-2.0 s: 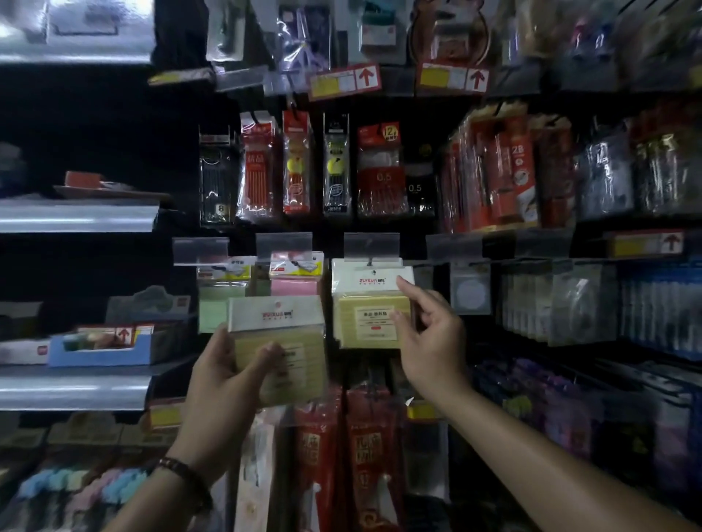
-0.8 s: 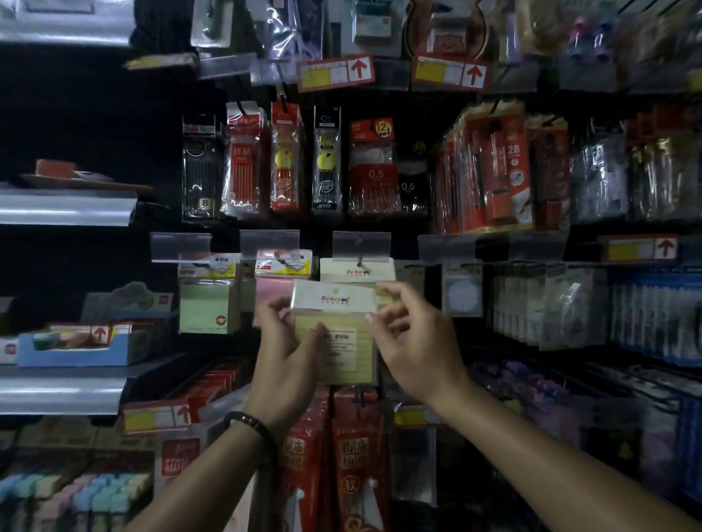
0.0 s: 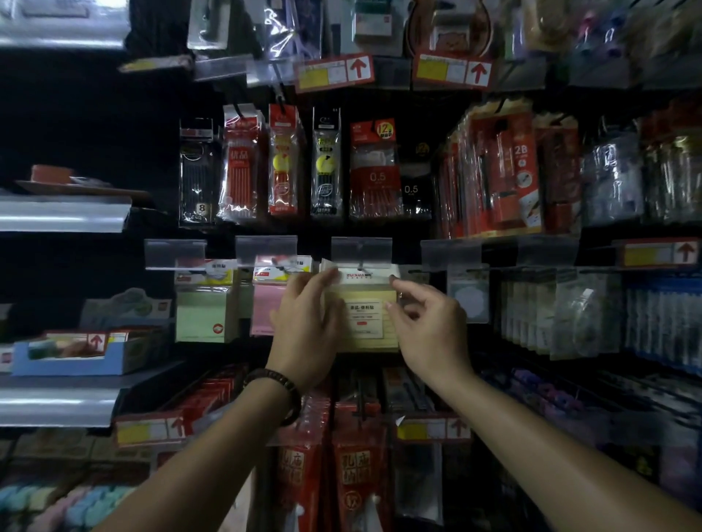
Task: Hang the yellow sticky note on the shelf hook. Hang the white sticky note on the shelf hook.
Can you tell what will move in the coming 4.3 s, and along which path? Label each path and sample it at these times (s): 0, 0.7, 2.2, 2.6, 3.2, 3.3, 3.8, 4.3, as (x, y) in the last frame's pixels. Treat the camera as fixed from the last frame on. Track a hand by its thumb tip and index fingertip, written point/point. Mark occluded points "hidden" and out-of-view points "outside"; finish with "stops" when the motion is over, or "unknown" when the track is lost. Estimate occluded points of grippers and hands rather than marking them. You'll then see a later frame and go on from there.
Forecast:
yellow sticky note pack: (361, 308) (351, 280) stops
left hand: (337, 297)/(336, 270) (356, 384)/(356, 351) outside outside outside outside outside outside
right hand: (390, 300)/(395, 276) (430, 370)/(425, 357) unknown

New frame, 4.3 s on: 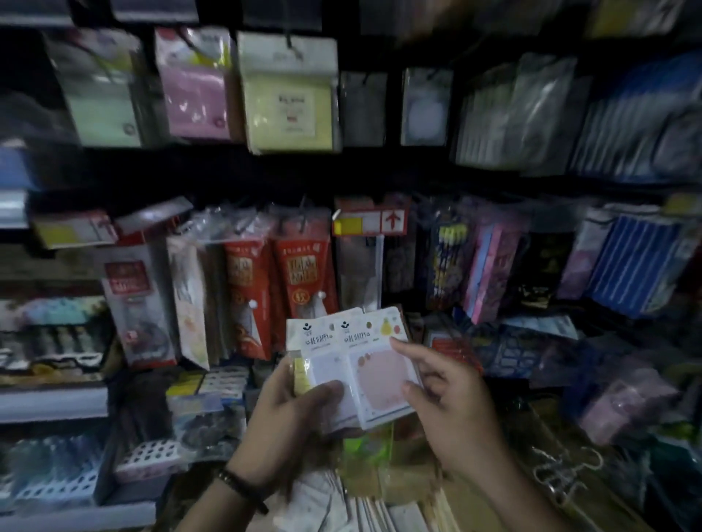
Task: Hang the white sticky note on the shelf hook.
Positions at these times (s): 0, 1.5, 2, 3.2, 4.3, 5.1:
yellow sticky note pack: (298, 371) (259, 107) (286, 105) (280, 101) (275, 106) (285, 83)
white sticky note pack with pink pad: (380, 366) (375, 89) (374, 33) hidden hidden hidden
white sticky note pack with pineapple print: (327, 373) (316, 117) (346, 113) (384, 85) (371, 99) (371, 73)
left hand: (337, 392)/(331, 354) (309, 130)/(285, 85) (336, 127)/(310, 82) (291, 109)/(247, 73) (261, 106)/(246, 79) (268, 88)/(250, 46)
right hand: (401, 383)/(391, 340) (389, 120)/(389, 63) (363, 125)/(386, 58) (407, 98)/(404, 24) (374, 122)/(394, 62) (320, 78)/(327, 30)

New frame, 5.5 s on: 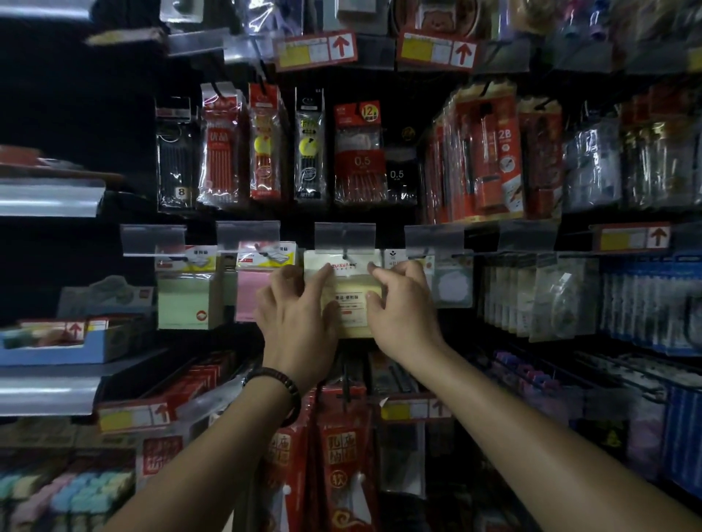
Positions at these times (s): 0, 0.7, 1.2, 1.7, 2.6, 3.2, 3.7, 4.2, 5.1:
white sticky note pack with pink pad: hidden hidden hidden hidden hidden outside outside outside (484, 385)
white sticky note pack with leaf print: hidden hidden hidden hidden hidden outside outside outside (376, 405)
left hand: (334, 300)/(326, 262) (336, 340)/(331, 296) outside outside outside outside outside outside (388, 419)/(373, 386)
right hand: (369, 290)/(377, 257) (374, 328)/(376, 294) outside outside outside outside outside outside (506, 403)/(498, 360)

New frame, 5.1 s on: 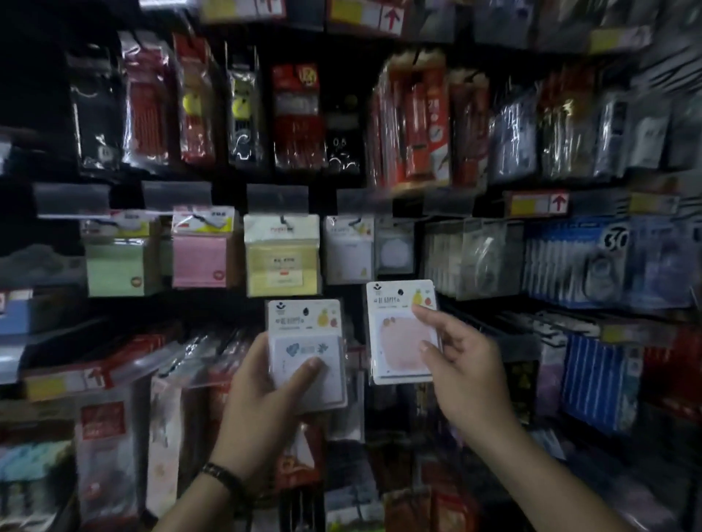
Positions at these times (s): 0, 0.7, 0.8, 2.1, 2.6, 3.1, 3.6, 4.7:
white sticky note pack with pink pad: (403, 331) (361, 245) (360, 246) (350, 225) hidden hidden hidden hidden
white sticky note pack with leaf print: (306, 353) (287, 297) (288, 296) (326, 283) (362, 253) (354, 254) (348, 249) hidden
left hand: (315, 364)/(304, 337) (284, 296)/(280, 276) (286, 297)/(281, 277) (318, 286)/(316, 263) (352, 283)/(338, 226) (356, 291)/(340, 245) (331, 310)/(333, 296) outside
right hand: (422, 347)/(415, 309) (381, 258)/(373, 226) (380, 259)/(371, 228) (349, 289)/(363, 237) (383, 261)/(385, 225) (378, 254)/(377, 226) (370, 265)/(371, 238) outside

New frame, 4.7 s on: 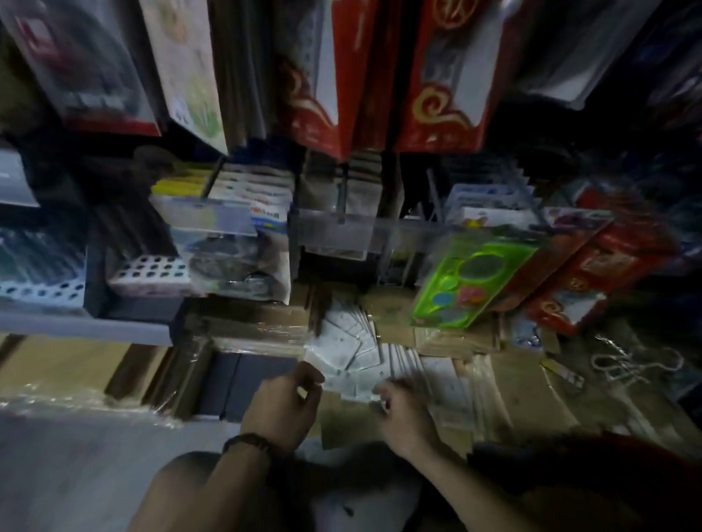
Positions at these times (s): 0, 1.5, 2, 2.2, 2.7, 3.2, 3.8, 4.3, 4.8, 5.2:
white sticky note pack with leaf print: hidden (349, 339) (341, 352) (331, 363) (391, 360) outside hidden hidden hidden hidden
white sticky note pack with pineapple print: hidden hidden (337, 352) (327, 363) (336, 354) outside hidden hidden hidden hidden
left hand: (317, 389)/(322, 386) (332, 386)/(334, 380) (341, 377)/(326, 350) (351, 385)/(342, 363) (365, 386)/(361, 357) outside unknown
right hand: (371, 404)/(369, 393) (350, 364)/(372, 328) (343, 357)/(342, 366) (358, 357)/(329, 365) (404, 382)/(403, 341) outside unknown

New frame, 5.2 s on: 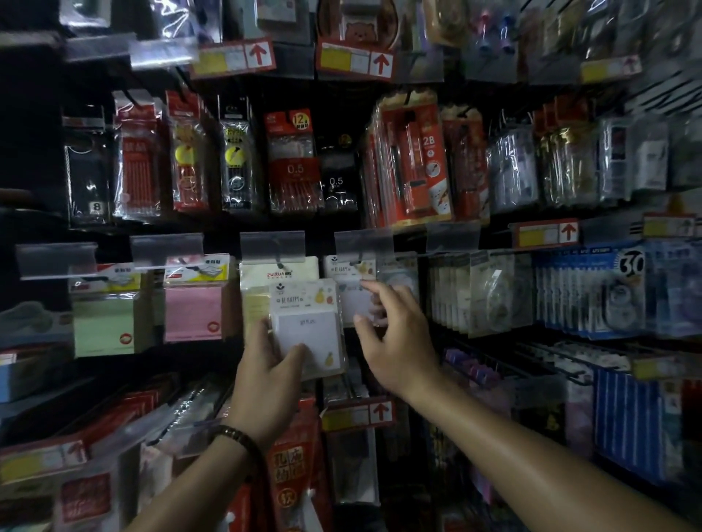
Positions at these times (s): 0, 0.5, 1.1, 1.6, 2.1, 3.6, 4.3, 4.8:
white sticky note pack with pineapple print: (306, 328) (360, 308) (356, 293) (352, 290) hidden hidden hidden hidden
left hand: (301, 345)/(294, 316) (341, 344)/(318, 292) (345, 346)/(333, 297) (303, 394)/(306, 385) outside outside outside outside
right hand: (359, 315)/(363, 282) (375, 327)/(372, 286) (372, 302)/(367, 271) (382, 319)/(379, 281) outside outside outside outside

